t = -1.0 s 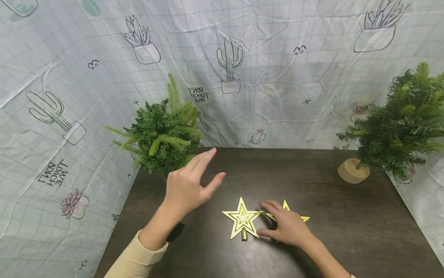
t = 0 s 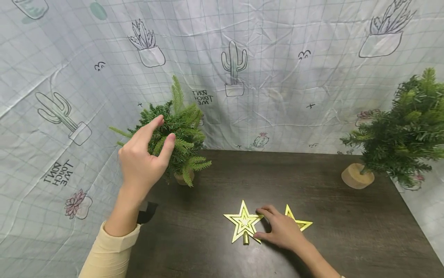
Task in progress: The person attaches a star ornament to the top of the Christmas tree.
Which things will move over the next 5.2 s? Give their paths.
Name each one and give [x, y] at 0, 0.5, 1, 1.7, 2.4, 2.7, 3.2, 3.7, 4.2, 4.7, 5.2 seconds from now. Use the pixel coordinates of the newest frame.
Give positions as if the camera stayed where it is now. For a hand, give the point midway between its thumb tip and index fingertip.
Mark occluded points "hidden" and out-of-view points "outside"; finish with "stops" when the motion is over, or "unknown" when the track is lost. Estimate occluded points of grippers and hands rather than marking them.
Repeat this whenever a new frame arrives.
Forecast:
small Christmas tree with light green sprigs: [169, 143] [169, 143] [169, 143] [169, 143] [169, 143] [169, 143] [169, 143] [169, 143] [176, 145] [183, 145] [193, 147]
gold star tree topper: [245, 222] [245, 222] [245, 224] [246, 221] [243, 216] [243, 212] [246, 208] [250, 203] [253, 199] [261, 195] [268, 189]
left hand: [176, 125] [164, 113] [167, 112] [170, 115] [171, 115] [170, 114] [170, 114] [169, 116] [174, 117] [182, 116] [193, 117]
right hand: [262, 221] [261, 224] [262, 228] [262, 223] [262, 213] [264, 208] [269, 202] [273, 198] [278, 195] [286, 191] [296, 187]

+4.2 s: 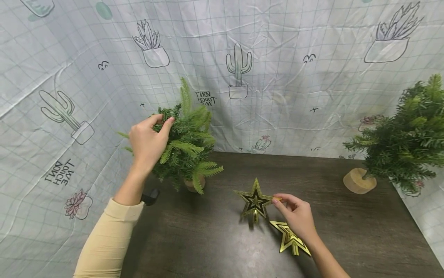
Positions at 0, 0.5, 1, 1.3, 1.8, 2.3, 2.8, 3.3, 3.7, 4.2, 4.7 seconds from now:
small Christmas tree with light green sprigs: [179, 146] [187, 146] [197, 148] [205, 148] [213, 147] [220, 147] [225, 146] stops
gold star tree topper: [256, 202] [264, 198] [271, 192] [275, 189] [282, 184] [288, 181] [291, 179] [293, 178] stops
left hand: [178, 118] [186, 117] [196, 119] [205, 118] [215, 117] [222, 118] [227, 117] [231, 118] [233, 120] [233, 118] [222, 114]
right hand: [280, 198] [289, 195] [298, 191] [302, 189] [311, 185] [317, 182] [321, 180] [324, 179] stops

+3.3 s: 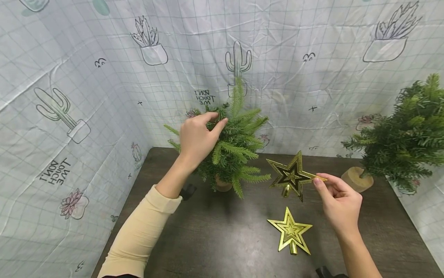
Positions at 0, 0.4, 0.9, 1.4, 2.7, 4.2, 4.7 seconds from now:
gold star tree topper: [292, 177] [293, 176] [293, 176] [293, 176] [296, 172] [299, 164] [299, 161]
left hand: [231, 117] [232, 118] [232, 116] [221, 113] [196, 134] [192, 142] [191, 142]
right hand: [323, 178] [324, 177] [324, 176] [324, 177] [329, 173] [333, 165] [334, 162]

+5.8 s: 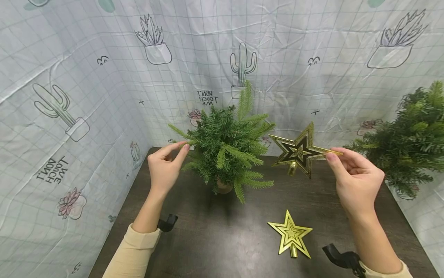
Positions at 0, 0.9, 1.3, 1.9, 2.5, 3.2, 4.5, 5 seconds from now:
gold star tree topper: [300, 152] [290, 139] [285, 133] [278, 125] [273, 112] [265, 102] [249, 88] [239, 85]
right hand: [336, 152] [326, 138] [321, 131] [315, 121] [311, 108] [302, 98] [286, 83] [275, 80]

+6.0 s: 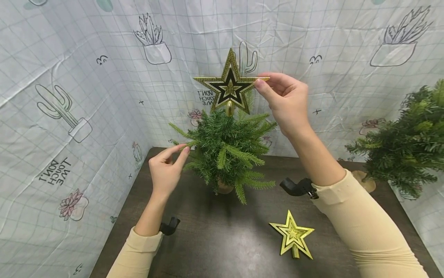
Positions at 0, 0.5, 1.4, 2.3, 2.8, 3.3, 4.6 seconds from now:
gold star tree topper: [230, 87] [229, 89] [228, 97] stops
left hand: [195, 147] [195, 147] [196, 147] [195, 147] [188, 150] [195, 158] [255, 194]
right hand: [264, 81] [262, 83] [260, 90] [262, 89] [278, 82] [300, 82] [351, 87]

